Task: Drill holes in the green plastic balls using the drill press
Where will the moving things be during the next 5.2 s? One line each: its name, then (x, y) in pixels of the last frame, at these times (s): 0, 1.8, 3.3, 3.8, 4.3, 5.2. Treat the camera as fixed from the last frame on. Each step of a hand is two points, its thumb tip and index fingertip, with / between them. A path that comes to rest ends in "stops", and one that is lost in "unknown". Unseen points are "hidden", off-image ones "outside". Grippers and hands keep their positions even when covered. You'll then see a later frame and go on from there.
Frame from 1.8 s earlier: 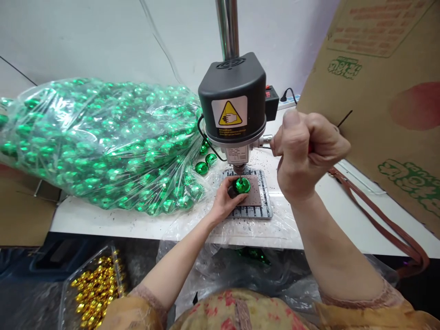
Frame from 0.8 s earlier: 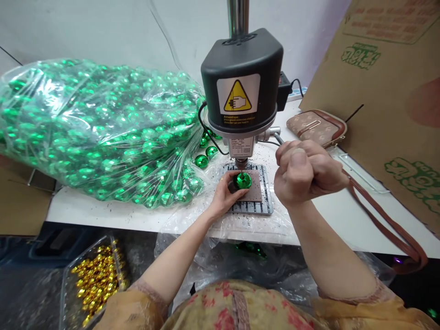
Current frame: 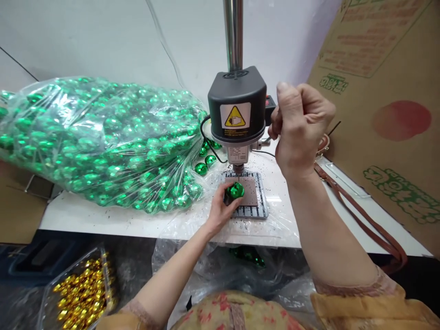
drill press feed lever: (273, 131) hidden (274, 128) (279, 123) (273, 127) (271, 125)
crumpled clear plastic bag: (237, 264) (245, 314) (228, 282) (239, 281) (253, 280) (231, 276)
left hand: (242, 198)/(236, 185) (244, 267)/(232, 248) outside (277, 273)/(259, 245) (302, 270)/(297, 256) (198, 298)/(198, 271)

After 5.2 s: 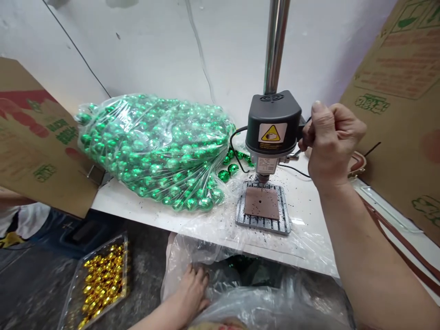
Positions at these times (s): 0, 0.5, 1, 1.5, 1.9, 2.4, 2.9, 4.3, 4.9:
shiny green plastic ball: (224, 176) (224, 176) (224, 176) (226, 175) (245, 194) (232, 185) (248, 191) (258, 192) (262, 196)
crumpled clear plastic bag: (244, 289) (249, 289) (255, 282) (252, 272) stops
left hand: (209, 302)/(211, 275) (282, 314)/(278, 291) outside/(283, 316) (230, 178)/(232, 172) (241, 185)/(244, 182) (237, 183)/(233, 177) (247, 188)/(243, 181) (263, 197)/(257, 186) (268, 202)/(260, 189)
right hand: (315, 99)/(315, 136) (316, 100)/(314, 136) (319, 100)/(316, 136) (314, 103)/(314, 134) (318, 97)/(316, 133) (317, 96)/(317, 133) (320, 96)/(319, 132) (327, 76)/(315, 112) (317, 77)/(314, 115)

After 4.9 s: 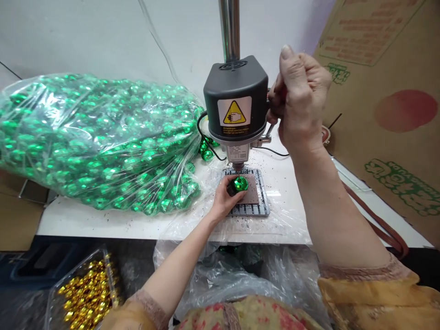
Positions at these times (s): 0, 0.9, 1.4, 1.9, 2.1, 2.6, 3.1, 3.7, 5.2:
shiny green plastic ball: (240, 184) (239, 185) (239, 184) (239, 184) (239, 185) (236, 220) hidden hidden hidden
shiny green plastic ball: (207, 155) (207, 155) (207, 155) (207, 155) (207, 155) (207, 155) (207, 155) (205, 156) (238, 183)
drill press feed lever: (273, 115) (270, 147) (270, 149) (271, 151) (271, 153) (273, 140) (270, 140) (271, 137) (276, 125)
left hand: (247, 190)/(238, 178) (246, 191)/(239, 178) (247, 191)/(239, 178) (247, 191)/(239, 178) (247, 191)/(239, 178) (247, 227)/(242, 210) (211, 193)/(216, 188) (208, 156)/(202, 151) (241, 189)/(235, 176)
right hand: (283, 28)/(282, 88) (283, 140)/(292, 169) (278, 155)/(292, 178) (275, 162)/(288, 183) (275, 166)/(288, 185) (287, 98)/(299, 133) (289, 100)/(289, 140) (290, 105)/(294, 144) (283, 63)/(289, 113)

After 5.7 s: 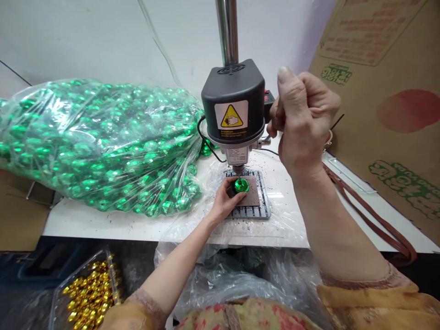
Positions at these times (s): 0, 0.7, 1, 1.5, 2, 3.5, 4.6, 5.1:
shiny green plastic ball: (206, 150) (206, 150) (206, 150) (206, 150) (206, 150) (204, 149) (239, 185) (242, 186)
drill press feed lever: (274, 127) (271, 149) (271, 150) (271, 151) (271, 147) (268, 137) (277, 136) (277, 126)
left hand: (247, 191)/(238, 179) (247, 192)/(238, 180) (247, 192)/(239, 180) (248, 192)/(239, 180) (248, 191)/(238, 180) (214, 150)/(208, 145) (240, 187)/(235, 177) (244, 191)/(238, 178)
right hand: (277, 64)/(287, 116) (284, 138)/(289, 170) (283, 147)/(295, 173) (280, 160)/(294, 182) (289, 125)/(291, 163) (285, 99)/(293, 143) (288, 96)/(289, 139) (286, 64)/(285, 116)

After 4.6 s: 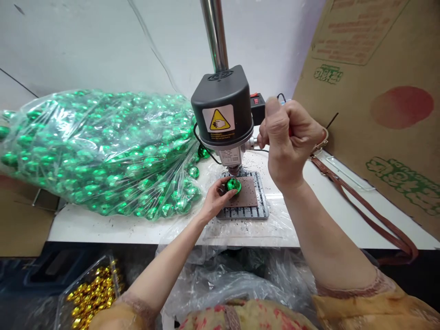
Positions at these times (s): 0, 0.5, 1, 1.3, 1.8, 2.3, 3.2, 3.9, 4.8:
shiny green plastic ball: (234, 186) (237, 186) (237, 186) (237, 185) (237, 186) (237, 186) (227, 269) hidden hidden
shiny green plastic ball: (194, 172) (194, 172) (194, 172) (194, 172) (194, 172) (194, 172) (194, 172) (190, 169) (223, 181)
drill press feed lever: (263, 138) (263, 127) (261, 145) (261, 147) (262, 151) (262, 153) (258, 141) stops
left hand: (238, 189)/(233, 178) (242, 192)/(235, 179) (244, 191)/(236, 180) (244, 191)/(237, 181) (244, 192)/(237, 180) (245, 192)/(237, 181) (242, 291)/(252, 274) (199, 175)/(201, 173) (227, 180)/(223, 171)
right hand: (268, 100)/(275, 139) (264, 72)/(271, 118) (269, 118)/(274, 156) (271, 138)/(282, 169) (269, 152)/(281, 176) (266, 164)/(278, 186) (269, 91)/(281, 134) (270, 98)/(278, 138) (268, 99)/(278, 139)

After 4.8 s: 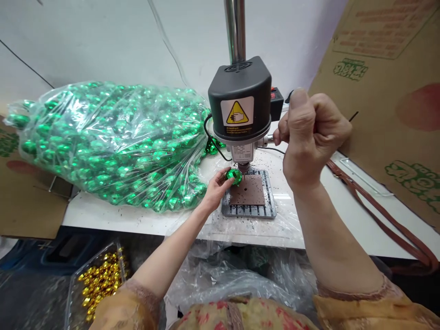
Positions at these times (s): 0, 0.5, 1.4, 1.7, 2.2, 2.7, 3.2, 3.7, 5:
shiny green plastic ball: (234, 177) (244, 180) (247, 184) (247, 184) (246, 183) (246, 184) (247, 184) (241, 228) hidden
drill press feed lever: (278, 137) (279, 137) (278, 137) (277, 142) (278, 146) (277, 148) (278, 150) (276, 137) (274, 137)
left hand: (234, 177)/(231, 168) (245, 185)/(240, 173) (251, 190)/(243, 178) (252, 190)/(244, 178) (252, 191)/(244, 178) (252, 191)/(244, 179) (252, 191)/(244, 178) (251, 237)/(247, 218) (194, 197)/(193, 193)
right hand: (295, 90)/(298, 134) (292, 95)/(300, 136) (292, 94)/(298, 138) (294, 113)/(295, 156) (293, 140)/(300, 171) (289, 155)/(298, 180) (282, 159)/(293, 184) (294, 90)/(304, 134) (295, 97)/(291, 137)

